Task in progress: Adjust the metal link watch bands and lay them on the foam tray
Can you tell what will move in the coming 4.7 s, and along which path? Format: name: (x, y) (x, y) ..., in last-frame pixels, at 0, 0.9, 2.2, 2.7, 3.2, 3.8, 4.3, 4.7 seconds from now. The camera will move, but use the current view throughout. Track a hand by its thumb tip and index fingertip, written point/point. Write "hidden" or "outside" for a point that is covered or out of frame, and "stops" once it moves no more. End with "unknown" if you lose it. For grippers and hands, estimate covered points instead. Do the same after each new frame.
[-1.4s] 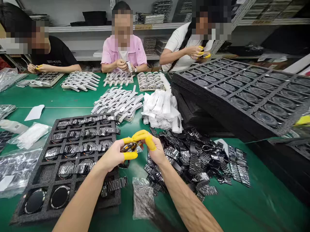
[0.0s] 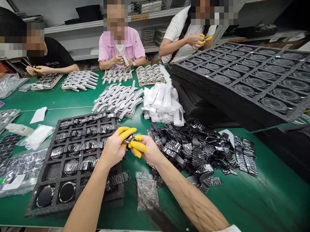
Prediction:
black watch with metal link band: (128, 140) (130, 140) (53, 172) stops
black metal link band: hidden hidden (164, 131) (169, 128) (186, 137) (137, 140) (135, 140) (141, 137)
left hand: (120, 143)/(137, 130) (127, 139)/(137, 134) (53, 167)/(49, 150) (53, 172)/(54, 161) (93, 178)/(90, 155) (142, 137)/(148, 134) (137, 133)/(144, 135) (139, 135)/(141, 134)
right hand: (131, 143)/(134, 150) (135, 136)/(135, 145) (164, 134)/(161, 131) (172, 127)/(168, 124) (182, 136)/(187, 128) (150, 185)/(148, 186) (147, 181)/(150, 187) (149, 138)/(152, 138)

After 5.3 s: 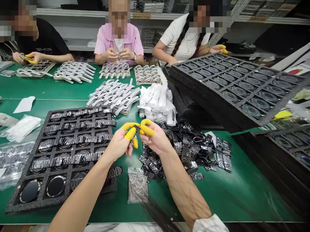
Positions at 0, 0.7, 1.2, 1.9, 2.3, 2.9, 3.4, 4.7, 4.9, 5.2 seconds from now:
round black watch case: (56, 186) (56, 186) (89, 162) (129, 131) (128, 133) (128, 129) (129, 131) (113, 123) (113, 123) (119, 125)
black metal link band: (136, 131) (151, 138) (154, 137) (133, 133) (132, 136) (133, 134) (135, 133) (119, 133) (120, 133) (124, 123)
left hand: (139, 130)/(141, 127) (106, 149)/(107, 139) (56, 189)/(58, 190) (123, 137)/(136, 125) (121, 138)/(137, 126) (132, 137)/(142, 126) (133, 135)/(136, 127) (126, 121)/(123, 124) (126, 122)/(123, 124) (132, 129)/(128, 122)
right hand: (141, 126)/(143, 126) (155, 136)/(152, 135) (157, 125)/(154, 129) (131, 135)/(132, 143) (128, 136)/(133, 147) (135, 130)/(136, 139) (136, 129)/(134, 137) (139, 176)/(139, 180) (140, 175)/(141, 179) (140, 160)/(142, 164)

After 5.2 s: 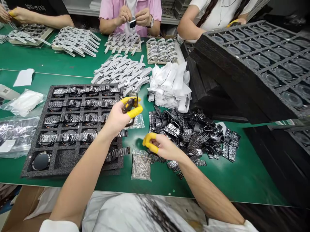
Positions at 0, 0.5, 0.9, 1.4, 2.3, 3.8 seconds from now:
round black watch case: (129, 105) (135, 115) (134, 115) (135, 116) (134, 112) (138, 114)
black metal link band: (135, 103) (143, 108) (143, 109) (143, 109) (143, 115) (149, 115)
left hand: (144, 110)/(139, 103) (131, 120)/(141, 103) (130, 119)/(142, 103) (131, 119)/(141, 104) (133, 115)/(144, 103) (144, 116)/(149, 109)
right hand: (147, 142)/(149, 146) (155, 106)/(154, 105) (152, 105)/(155, 105) (153, 109)/(155, 109) (154, 114)/(145, 120) (148, 114)/(144, 122)

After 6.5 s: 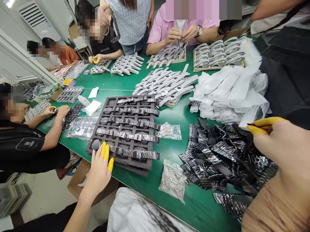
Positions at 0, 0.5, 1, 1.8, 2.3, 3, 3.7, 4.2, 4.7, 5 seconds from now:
round black watch case: (96, 145) (96, 145) (96, 145) (96, 145) (96, 145) (96, 145) (90, 140) (178, 118) (179, 119) (177, 117)
black metal link band: (252, 126) (242, 156) (161, 196) (157, 174) (158, 178) (162, 202) (200, 142) (177, 125) (180, 124) (178, 126)
left hand: (110, 159)/(109, 145) (166, 173)/(164, 142) (153, 196)/(156, 220) (155, 177)/(157, 178) (158, 178)/(162, 172) (151, 201)/(167, 193) (95, 138)/(95, 135) (171, 125)/(188, 114) (164, 126)/(189, 117) (170, 126)/(190, 117)
right hand: (252, 128)/(249, 125) (234, 158)/(217, 149) (179, 172)/(173, 174) (173, 170)/(176, 172) (170, 177)/(173, 173) (177, 208)/(167, 198) (208, 132)/(198, 140) (183, 125)/(175, 131) (177, 125)/(177, 135) (186, 120)/(180, 131)

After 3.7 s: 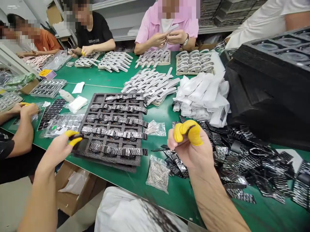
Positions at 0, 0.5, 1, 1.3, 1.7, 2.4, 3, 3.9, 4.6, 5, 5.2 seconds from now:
round black watch case: (75, 139) (164, 115) (165, 117) (164, 114) (165, 118) (159, 116) (147, 106) (158, 120) (159, 120) (160, 122) (162, 124)
black metal link band: (185, 137) (164, 122) (167, 121) (165, 123) (168, 123) (167, 119) (152, 117) (165, 117) (166, 117) (169, 120) (169, 124)
left hand: (81, 137)/(80, 134) (158, 122)/(173, 112) (152, 123)/(174, 115) (158, 123)/(175, 114) (167, 124)/(176, 119) (164, 120)/(160, 113) (160, 107)/(155, 110) (159, 125)/(162, 115) (158, 123)/(166, 112) (164, 127)/(171, 117) (171, 132)/(174, 122)
right hand: (191, 127)/(182, 135) (170, 122)/(162, 128) (164, 122)/(164, 132) (173, 117)/(167, 127) (170, 119)/(166, 127) (174, 115)/(171, 117) (162, 164)/(160, 165) (165, 122)/(167, 125) (178, 113)/(177, 116) (180, 114)/(181, 119) (179, 125)/(178, 115)

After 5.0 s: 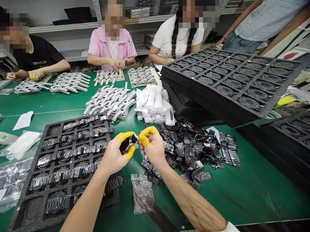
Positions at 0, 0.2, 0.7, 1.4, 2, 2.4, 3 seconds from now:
black metal link band: (133, 140) (134, 144) (134, 147) (129, 143) (132, 142) (133, 145) (133, 143)
left hand: (132, 147)/(135, 135) (138, 153)/(138, 139) (139, 155)/(139, 143) (124, 142)/(130, 132) (122, 145)/(135, 133) (131, 147)/(138, 138) (129, 142)/(127, 134)
right hand: (139, 134)/(143, 135) (140, 147)/(139, 132) (140, 146)/(137, 140) (136, 145)/(131, 151) (132, 143)/(131, 150) (131, 143)/(132, 150) (127, 149)/(126, 142)

